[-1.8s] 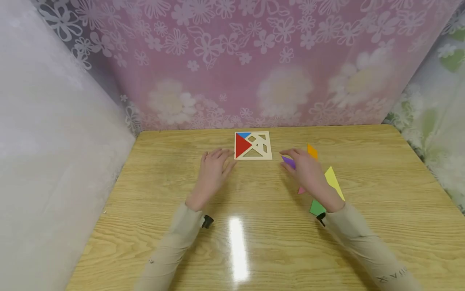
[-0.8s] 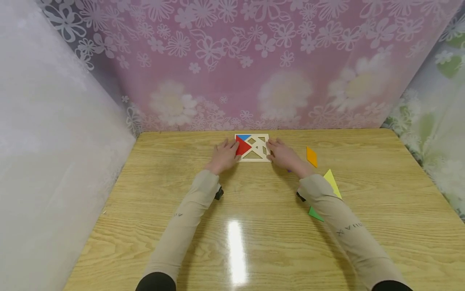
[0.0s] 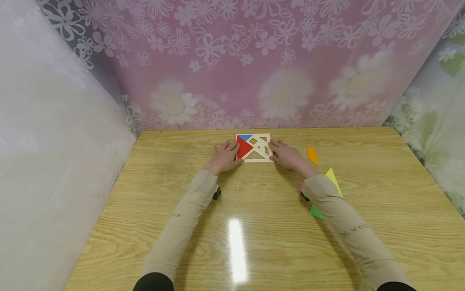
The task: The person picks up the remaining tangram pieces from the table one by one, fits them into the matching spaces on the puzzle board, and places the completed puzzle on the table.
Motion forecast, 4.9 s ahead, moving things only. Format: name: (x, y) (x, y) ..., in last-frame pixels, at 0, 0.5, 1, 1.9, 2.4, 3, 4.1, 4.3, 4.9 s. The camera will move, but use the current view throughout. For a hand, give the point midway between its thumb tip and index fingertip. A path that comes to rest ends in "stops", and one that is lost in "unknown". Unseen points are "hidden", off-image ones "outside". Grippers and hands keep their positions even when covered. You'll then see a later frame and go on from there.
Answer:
wooden tangram puzzle board: (254, 148) (254, 151) (255, 153) (257, 158) (258, 161) (259, 165) (261, 171) (261, 172) (262, 176)
right hand: (274, 150) (273, 154) (275, 157) (277, 162) (278, 166) (279, 169) (282, 176) (282, 177) (283, 182)

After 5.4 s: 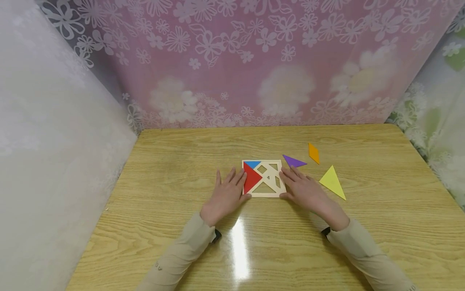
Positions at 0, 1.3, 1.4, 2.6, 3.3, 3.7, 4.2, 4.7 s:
large yellow triangle piece: (332, 182) (332, 182) (332, 182) (332, 182) (332, 182) (332, 182) (333, 188) (341, 191)
left hand: (253, 184) (252, 194) (252, 194) (260, 196) unknown
right hand: (284, 184) (285, 193) unknown

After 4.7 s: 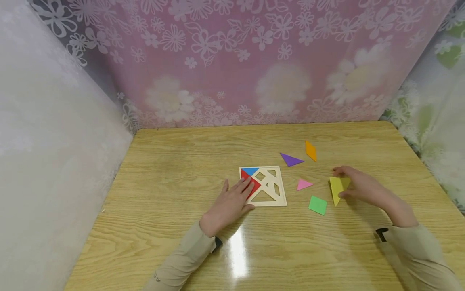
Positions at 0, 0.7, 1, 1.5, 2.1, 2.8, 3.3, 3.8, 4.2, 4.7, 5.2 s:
large yellow triangle piece: (338, 188) (336, 183) (334, 176) (325, 172) (314, 173) (301, 179) (293, 184) (281, 188) (273, 192) (266, 195) (262, 197)
right hand: (341, 186) (345, 178) (343, 171) (332, 167) (320, 168) (307, 173) (300, 177) (287, 181) (280, 185) (271, 188) (269, 191)

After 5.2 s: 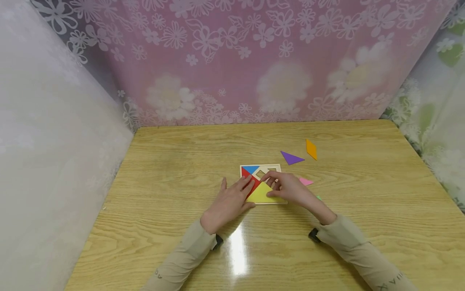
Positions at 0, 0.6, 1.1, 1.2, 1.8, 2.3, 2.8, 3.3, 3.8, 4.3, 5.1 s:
orange parallelogram piece: (311, 149) (311, 149) (311, 149) (311, 149) (311, 149) (311, 149) (311, 149) (311, 146) (310, 147) (305, 149) (292, 159)
right hand: (269, 189) (268, 189) (269, 189) (270, 186) (283, 168) (302, 154) (314, 143) (313, 147) (314, 147) (309, 144) (293, 151)

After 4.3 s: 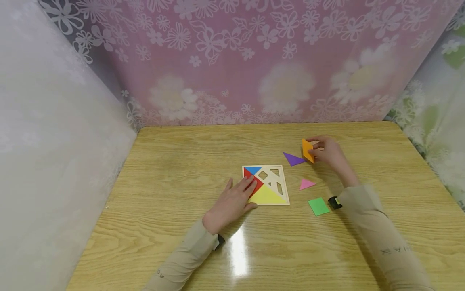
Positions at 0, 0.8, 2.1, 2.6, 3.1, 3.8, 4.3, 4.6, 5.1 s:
orange parallelogram piece: (308, 150) (295, 160) (281, 177) (281, 183) (280, 188) stops
right hand: (312, 146) (296, 152) (283, 170) (283, 176) (282, 181) (287, 171) (299, 169) (310, 182) (321, 202)

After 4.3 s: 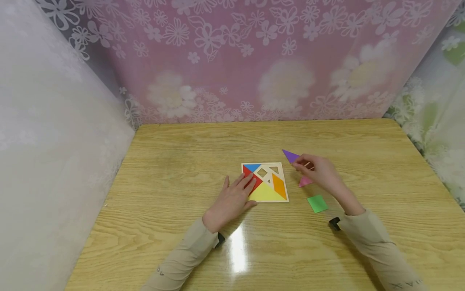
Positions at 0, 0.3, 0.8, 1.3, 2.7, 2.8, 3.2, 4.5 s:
green square piece: (318, 204) (318, 204) (318, 204) (315, 202) (301, 179) (299, 178) (283, 171) (263, 172)
right hand: (298, 166) (310, 180) (320, 199) (319, 204) (304, 172) (301, 170) (288, 164) (267, 167)

